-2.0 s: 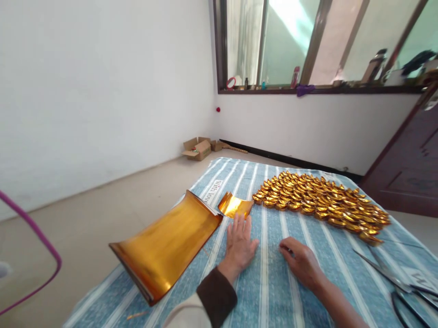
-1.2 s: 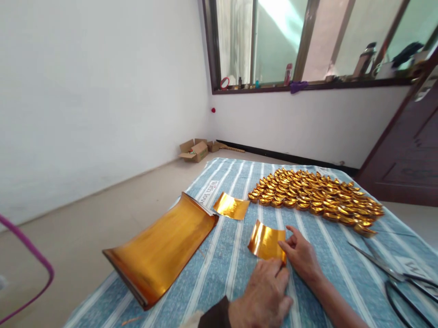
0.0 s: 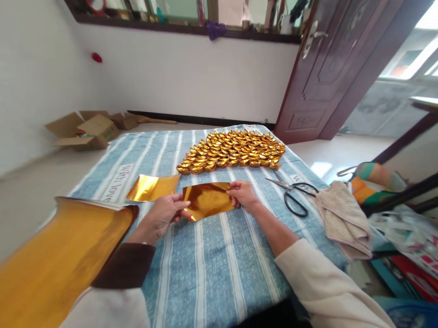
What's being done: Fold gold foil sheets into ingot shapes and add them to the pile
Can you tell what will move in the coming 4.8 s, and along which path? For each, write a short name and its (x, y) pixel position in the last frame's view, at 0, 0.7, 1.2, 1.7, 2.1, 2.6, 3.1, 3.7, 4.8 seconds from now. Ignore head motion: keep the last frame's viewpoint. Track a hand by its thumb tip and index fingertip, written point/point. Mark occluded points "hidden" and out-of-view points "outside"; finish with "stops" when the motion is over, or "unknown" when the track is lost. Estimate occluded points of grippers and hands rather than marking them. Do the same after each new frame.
small gold foil sheet: (208, 200) (211, 187) (212, 201) (209, 211) (210, 214) (209, 215) (212, 219) stops
left hand: (194, 204)/(194, 202) (199, 190)/(196, 187) (199, 216)/(201, 213) (196, 221)/(198, 228) (194, 222)/(194, 237) (204, 241)/(209, 229) (225, 255)/(220, 227) (226, 255)/(220, 225) (224, 252)/(220, 223)
right hand: (225, 192)/(228, 191) (225, 187)/(226, 184) (231, 202)/(230, 202) (228, 206)/(229, 210) (225, 206)/(230, 211) (225, 209)/(229, 213) (225, 209)/(228, 213) (227, 208)/(230, 205) (227, 208)/(230, 206)

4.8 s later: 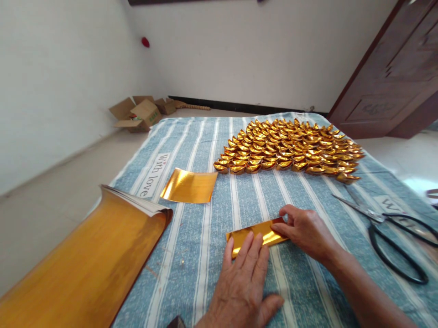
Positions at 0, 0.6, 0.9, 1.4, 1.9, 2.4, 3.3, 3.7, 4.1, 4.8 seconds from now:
left hand: (274, 292)/(270, 249) (274, 292)/(268, 250) (272, 291)/(266, 247) (272, 292)/(265, 245) (273, 293)/(267, 246) (272, 295)/(266, 245) (277, 295)/(265, 244) (280, 297)/(265, 246) (281, 297)/(265, 245) (273, 305)/(266, 246)
right hand: (275, 224)/(278, 222) (276, 223)/(281, 220) (276, 223)/(282, 223) (276, 224)/(284, 229) (275, 225)/(278, 224) (275, 223)/(280, 226) (267, 238)/(271, 236) (281, 232)/(278, 225) (299, 228)/(292, 222) (269, 239)/(268, 244)

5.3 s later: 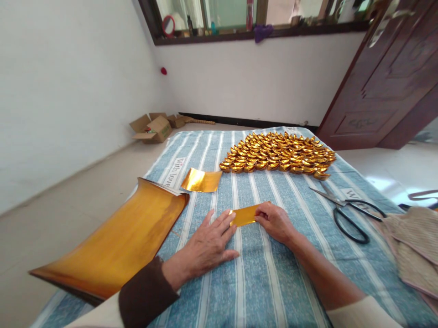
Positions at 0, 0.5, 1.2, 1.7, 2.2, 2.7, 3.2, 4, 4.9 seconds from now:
small gold foil sheet: (248, 215) (247, 215) (247, 213) (249, 208) (254, 204) (254, 201) (254, 202) (252, 205) (252, 205)
left hand: (239, 253)/(237, 230) (228, 240)/(232, 233) (236, 227)/(239, 224) (240, 222)/(240, 224) (241, 217)/(242, 219) (237, 212)/(238, 218) (238, 216)/(241, 214) (256, 242)/(253, 220) (257, 241)/(253, 223)
right hand: (258, 216)/(257, 219) (255, 219)/(257, 222) (252, 217)/(256, 220) (246, 219)/(250, 223) (251, 214)/(255, 220) stops

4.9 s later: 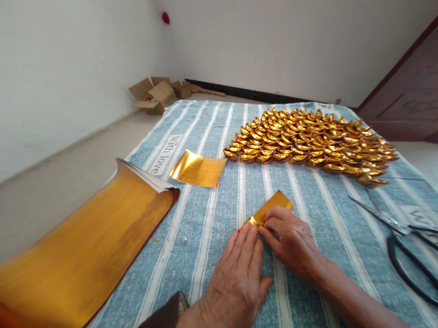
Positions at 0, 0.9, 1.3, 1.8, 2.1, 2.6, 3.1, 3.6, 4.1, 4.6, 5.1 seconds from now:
left hand: (268, 271)/(264, 241) (274, 278)/(265, 241) (275, 280)/(265, 242) (275, 279)/(268, 239) (275, 276)/(267, 239) (279, 280)/(268, 238) (281, 283)/(267, 237) (280, 285)/(268, 237) (280, 290)/(266, 238) (275, 285)/(266, 235) (255, 274)/(252, 236)
right hand: (263, 225)/(266, 237) (262, 226)/(266, 238) (263, 226)/(266, 237) (268, 226)/(267, 238) (268, 227)/(268, 238) (273, 227)/(271, 235) (270, 228)/(275, 234) (267, 226)/(269, 230) (265, 225)/(259, 211) (263, 226)/(256, 212) (263, 226)/(255, 213)

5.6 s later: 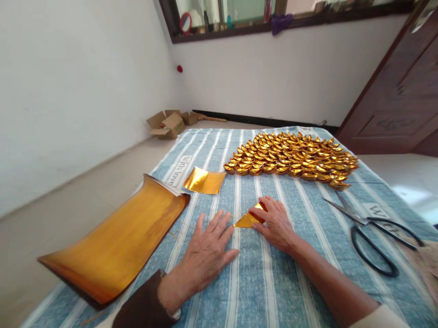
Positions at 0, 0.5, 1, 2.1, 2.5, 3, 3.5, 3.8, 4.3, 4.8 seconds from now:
left hand: (235, 247)/(234, 232) (255, 251)/(254, 229) (249, 225)/(247, 221) (258, 206)/(266, 214) (251, 210)/(258, 211) (246, 224)/(251, 226) (243, 224)/(249, 225) (241, 240)/(248, 224) (242, 230)/(249, 222) (242, 221)/(247, 222)
right hand: (254, 223)/(249, 211) (256, 220)/(256, 199) (271, 207)/(267, 210) (274, 214)/(261, 214) (270, 217)/(257, 212) (267, 213)/(260, 213) (263, 218)/(256, 216) (256, 224)/(254, 217) (253, 222)/(254, 219) (253, 220)/(257, 223)

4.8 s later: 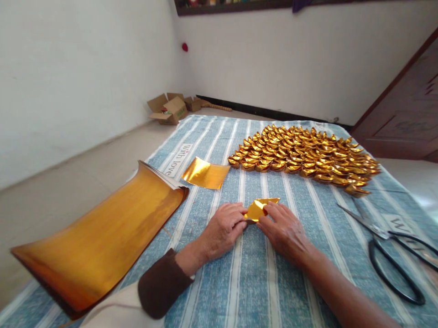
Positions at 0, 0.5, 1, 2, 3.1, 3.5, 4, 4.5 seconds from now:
left hand: (245, 223)/(251, 224) (246, 236)/(252, 230) (254, 255)/(257, 231) (262, 258)/(257, 231) (260, 257)/(258, 229) (258, 257)/(259, 225) (257, 257)/(258, 226) (255, 256)/(255, 225)
right hand: (258, 222)/(261, 226) (257, 219)/(259, 223) (259, 219)/(259, 223) (258, 219)/(259, 224) (259, 220)/(258, 224) (262, 225)/(254, 220) (266, 232)/(254, 223) (263, 234)/(255, 225)

